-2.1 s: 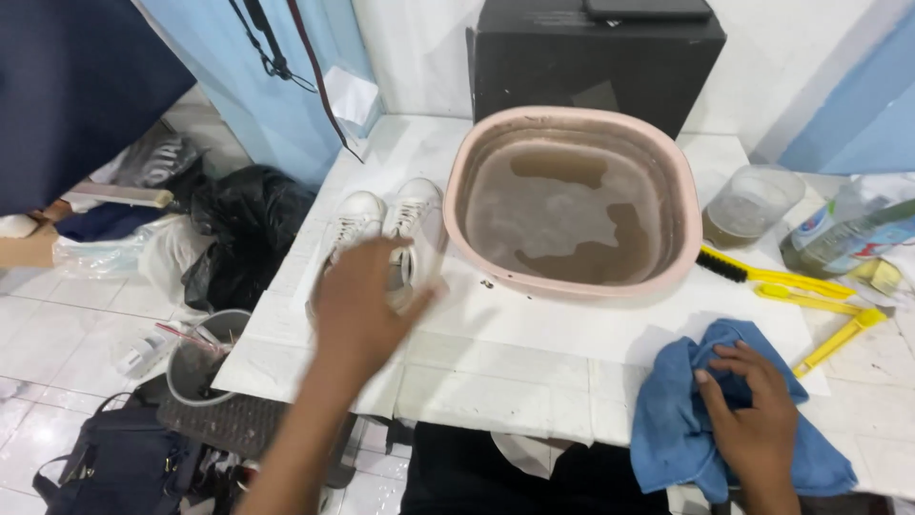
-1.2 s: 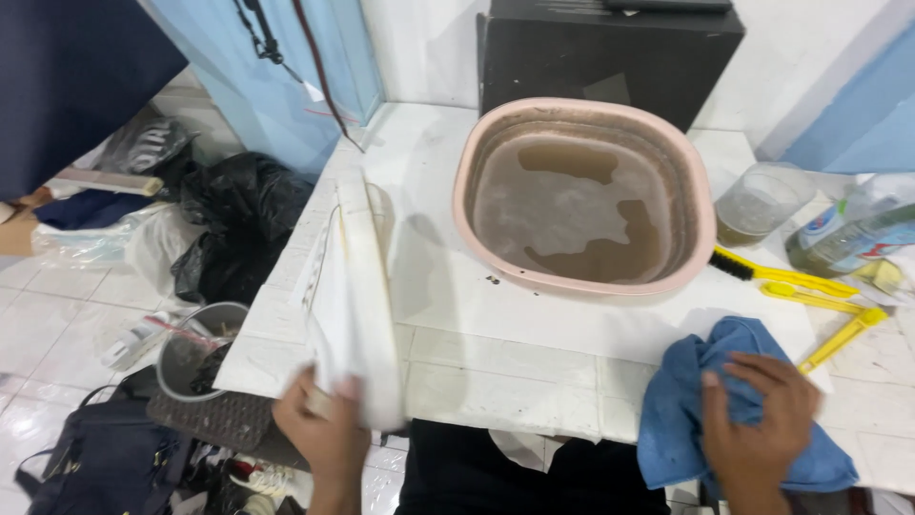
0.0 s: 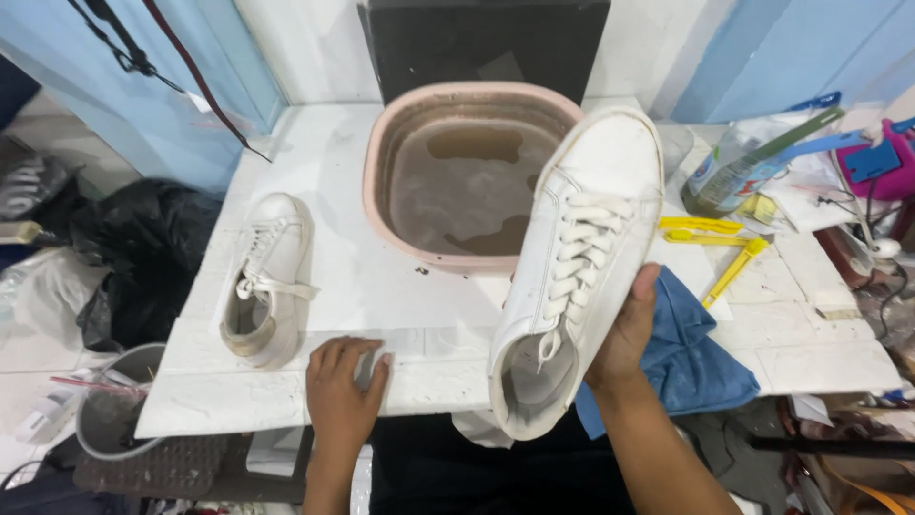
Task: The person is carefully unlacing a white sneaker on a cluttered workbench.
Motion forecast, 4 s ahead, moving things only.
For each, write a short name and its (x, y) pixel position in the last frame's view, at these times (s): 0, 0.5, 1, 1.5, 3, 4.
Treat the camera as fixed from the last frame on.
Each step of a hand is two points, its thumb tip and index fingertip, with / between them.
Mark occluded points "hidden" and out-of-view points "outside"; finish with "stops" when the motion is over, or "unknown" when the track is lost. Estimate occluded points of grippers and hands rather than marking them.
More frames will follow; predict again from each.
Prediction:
white lace-up sneaker: (579, 272) (558, 305) (527, 360) (511, 370) (502, 396) (496, 394)
left hand: (386, 361)/(380, 348) (508, 410)/(486, 333) (473, 391)/(481, 369) (466, 396)/(481, 372) (477, 412)/(486, 373) (455, 406)/(481, 381)
right hand: (655, 271)/(589, 212) (624, 302)/(555, 258) (595, 341)/(517, 312) (551, 363)/(579, 320) (527, 381)/(529, 385) (499, 417)/(514, 385)

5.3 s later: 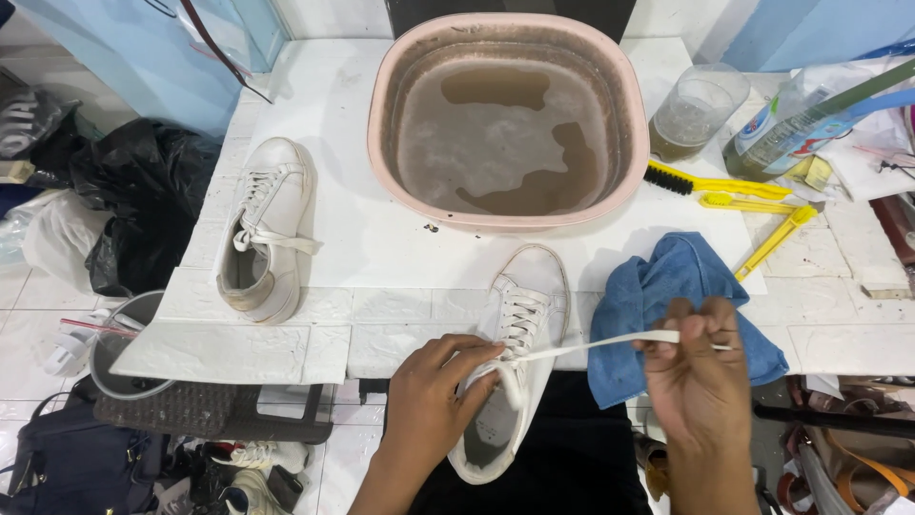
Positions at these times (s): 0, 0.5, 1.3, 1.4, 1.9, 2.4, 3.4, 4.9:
left hand: (493, 373)/(501, 347) (483, 360)/(499, 357) (500, 362)/(502, 357) (500, 357)/(499, 358) (502, 396)/(503, 381) (499, 370)/(508, 368) (451, 356)/(433, 362) (495, 393)/(501, 345)
right hand: (680, 323)/(695, 330) (521, 379)/(533, 367) (513, 389)/(520, 365) (516, 389)/(523, 362) (528, 372)/(530, 368) (529, 385)/(521, 382) (531, 376)/(531, 381) (511, 406)/(526, 366)

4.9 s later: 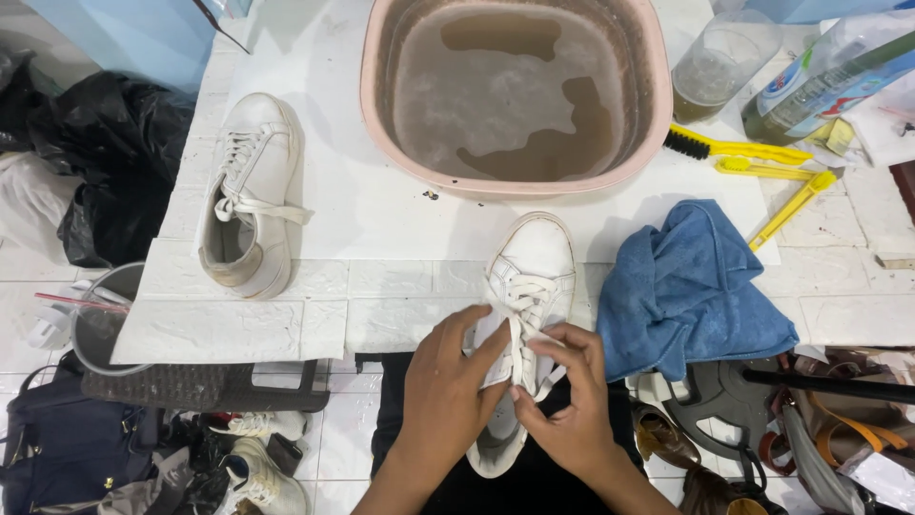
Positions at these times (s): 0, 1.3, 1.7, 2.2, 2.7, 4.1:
white lace-up sneaker: (520, 336) (521, 345) (520, 341) (523, 333) (520, 332) (543, 329)
left hand: (500, 371)/(507, 323) (493, 368)/(514, 346) (501, 343)/(519, 347) (473, 355)/(505, 365) (472, 369)/(504, 379) (474, 409)/(480, 360)
right hand: (516, 385)/(534, 344) (536, 369)/(543, 343) (523, 386)/(540, 390) (511, 429)/(500, 414) (511, 447)/(501, 409) (503, 415)/(504, 389)

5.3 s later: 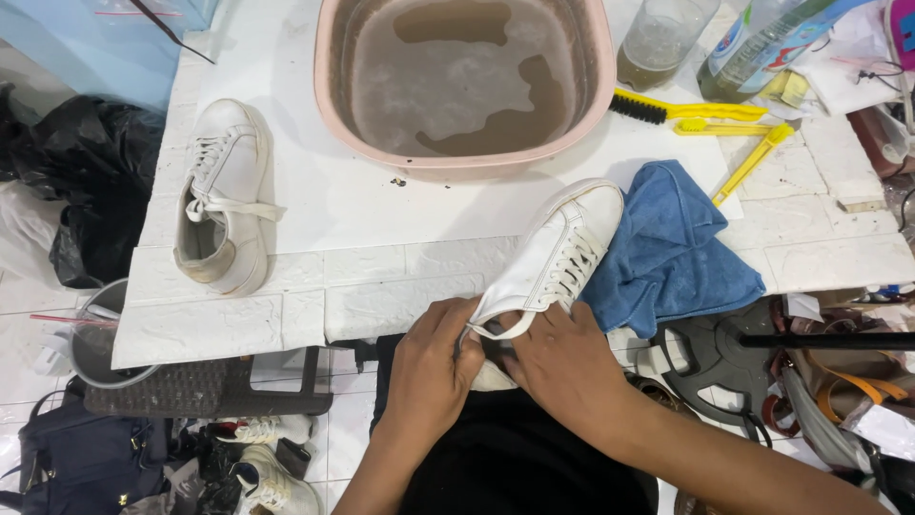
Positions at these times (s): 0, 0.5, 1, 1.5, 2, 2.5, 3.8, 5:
white lace-up sneaker: (546, 278) (550, 271) (545, 264) (548, 264) (545, 263) (547, 260) (541, 260) (550, 257)
left hand: (466, 337)/(483, 296) (476, 329)/(483, 291) (470, 323)/(482, 288) (474, 321)/(485, 297) (474, 309)/(480, 295) (474, 306)/(480, 293) (479, 310)/(481, 291) (490, 318)/(487, 282)
right hand: (502, 351)/(510, 312) (502, 337)/(506, 304) (509, 338)/(504, 301) (510, 337)/(508, 297) (514, 336)/(507, 302) (507, 333)/(509, 298) (517, 304)/(518, 306) (533, 334)/(523, 305)

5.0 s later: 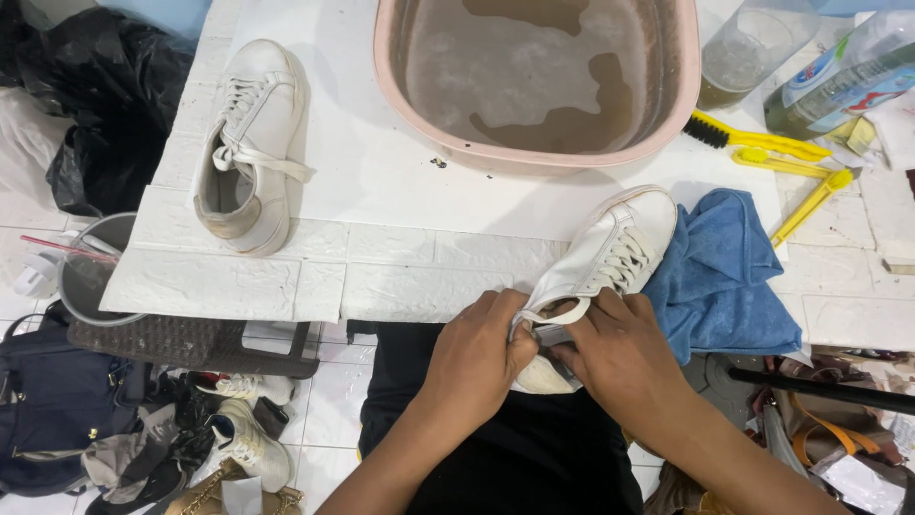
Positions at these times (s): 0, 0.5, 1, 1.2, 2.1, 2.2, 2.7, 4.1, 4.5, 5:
white lace-up sneaker: (598, 275) (607, 282) (605, 287) (601, 285) (624, 314) (628, 313) (625, 292) (620, 288) (601, 278) (597, 281)
left hand: (527, 328)/(529, 289) (537, 343)/(540, 317) (573, 400)/(539, 307) (564, 402)/(534, 301) (573, 381)/(566, 319) (582, 383)/(572, 317) (559, 399)/(573, 284) (559, 389)/(572, 279) (536, 374)/(536, 277) (525, 375)/(530, 276)
right hand: (560, 348)/(558, 318) (558, 356)/(553, 330) (542, 378)/(537, 362) (557, 395)/(557, 364) (637, 411)/(638, 393) (641, 410)/(643, 390) (640, 368)/(655, 346) (633, 331)/(645, 319) (563, 338)/(553, 320) (541, 354)/(528, 340)

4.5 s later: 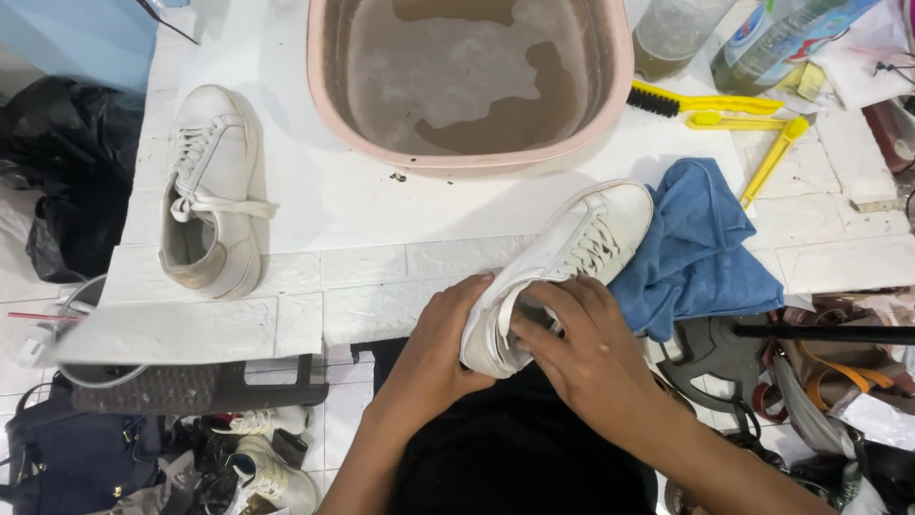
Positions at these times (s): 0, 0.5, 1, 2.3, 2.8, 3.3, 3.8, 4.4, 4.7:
white lace-up sneaker: (558, 272) (558, 274) (541, 273) (536, 271) (529, 291) stops
left hand: (512, 375)/(494, 282) (504, 377)/(490, 281) (498, 374)/(479, 282) (515, 281)/(517, 267) (520, 293)/(522, 275) (496, 311)/(513, 307) (491, 320)/(505, 321) (296, 251)/(289, 258) (513, 315)/(510, 294)
right hand: (529, 337)/(515, 321) (515, 355)/(501, 343) (576, 283)/(576, 270) (533, 280)/(530, 280) (538, 321)/(556, 297) (573, 333)/(569, 307) (549, 333)/(564, 310) (660, 445)/(665, 473) (535, 307)/(515, 288)

